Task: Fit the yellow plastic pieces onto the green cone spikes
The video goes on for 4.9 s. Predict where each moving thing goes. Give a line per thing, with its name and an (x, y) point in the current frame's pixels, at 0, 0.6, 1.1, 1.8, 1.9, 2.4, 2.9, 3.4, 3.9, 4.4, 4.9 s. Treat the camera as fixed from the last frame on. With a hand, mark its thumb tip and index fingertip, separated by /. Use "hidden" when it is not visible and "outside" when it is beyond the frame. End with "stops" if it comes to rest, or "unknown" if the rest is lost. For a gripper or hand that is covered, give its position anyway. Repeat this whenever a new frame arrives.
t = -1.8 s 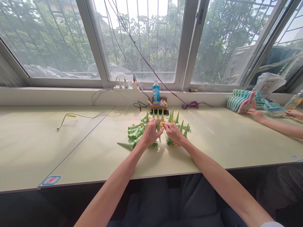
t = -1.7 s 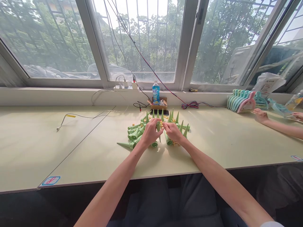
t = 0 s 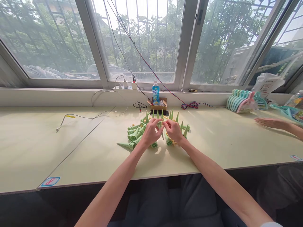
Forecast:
green cone spike: (161, 131) (159, 124) (159, 126) (159, 127) (159, 127) (159, 127) (158, 128) (159, 127) (161, 127) (166, 122) (166, 123)
left hand: (163, 127)/(164, 122) (163, 126)/(163, 124) (163, 127)/(164, 125) (163, 126)/(165, 127) (163, 126)/(165, 128) (163, 126)/(164, 129) (163, 126)/(164, 129) (163, 126)/(163, 125) stops

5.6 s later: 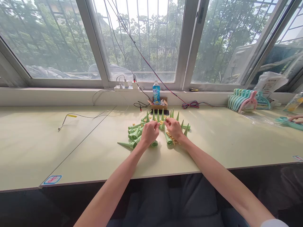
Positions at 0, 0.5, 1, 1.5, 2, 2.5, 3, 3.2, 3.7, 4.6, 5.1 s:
green cone spike: (155, 143) (155, 143) (155, 143) (155, 143) (155, 143) (154, 140) (154, 141) (155, 141) (155, 140) (158, 126) (159, 126)
left hand: (158, 124)/(154, 130) (157, 124)/(156, 130) (155, 123)/(157, 120) (152, 121)/(153, 120) (151, 121)/(152, 120) (151, 121)/(153, 120) (153, 122)/(153, 121) (153, 122)/(153, 121) (153, 122)/(154, 121) (157, 119)/(155, 128) (160, 120)/(160, 124)
right hand: (165, 122)/(166, 125) (165, 123)/(163, 121) (165, 126)/(163, 124) (164, 124)/(163, 125) (154, 140)/(155, 137) (154, 145)/(153, 139) (156, 147)/(153, 143) (156, 147)/(154, 143) (156, 145)/(152, 142) (157, 130)/(156, 123) (158, 129)/(158, 119)

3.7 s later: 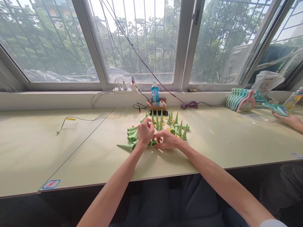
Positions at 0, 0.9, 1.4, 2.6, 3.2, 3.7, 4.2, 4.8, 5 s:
green cone spike: (154, 141) (157, 127) (157, 127) (152, 127) stops
left hand: (152, 123)/(153, 123) (156, 120)/(155, 129) (159, 121)/(159, 125) (159, 122)/(155, 126) stops
right hand: (156, 147)/(152, 144) (156, 131)/(156, 125) (157, 130)/(158, 120) (169, 131)/(163, 126) (171, 132)/(164, 127) (169, 132)/(165, 128) (169, 131)/(165, 129) (169, 129)/(165, 128) (167, 126)/(164, 127)

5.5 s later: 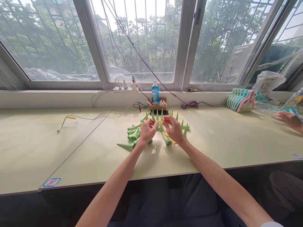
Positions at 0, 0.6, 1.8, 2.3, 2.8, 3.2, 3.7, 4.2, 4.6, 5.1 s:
right hand: (164, 121)/(162, 119) (163, 123)/(162, 121) (161, 124)/(162, 122) (161, 124)/(163, 123) (162, 123)/(164, 124) (162, 123)/(163, 124) (161, 125)/(161, 122) (160, 125)/(159, 123) stops

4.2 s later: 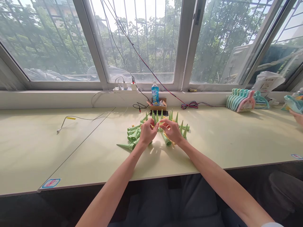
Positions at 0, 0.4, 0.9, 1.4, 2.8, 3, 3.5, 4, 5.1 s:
green cone spike: (154, 123) (154, 123) (153, 121) (154, 121) (156, 123) (158, 125) (159, 129) (158, 129) (157, 124)
left hand: (159, 123)/(155, 127) (159, 124)/(155, 127) (158, 122)/(154, 126) (159, 122)/(155, 126) (149, 116)/(156, 122) (155, 117)/(157, 123) (159, 120)/(158, 122) (159, 121)/(157, 122) (153, 117)/(155, 131)
right hand: (160, 125)/(159, 123) (160, 125)/(159, 125) (159, 126)/(159, 126) (160, 125)/(163, 130) (163, 122)/(165, 129) (163, 122)/(164, 128) (163, 122)/(164, 127) (163, 122)/(167, 130) (164, 122)/(163, 126)

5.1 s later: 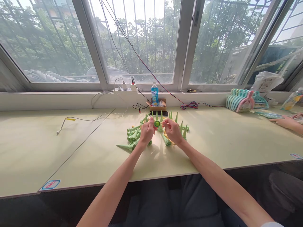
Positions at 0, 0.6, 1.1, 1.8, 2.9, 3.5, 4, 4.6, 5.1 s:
left hand: (153, 117)/(155, 132) (157, 119)/(153, 131) (161, 121)/(158, 128) (161, 124)/(161, 123) (160, 122)/(158, 120) (162, 125)/(160, 119) (156, 118)/(157, 122) (156, 118)/(158, 124) (159, 122)/(160, 121)

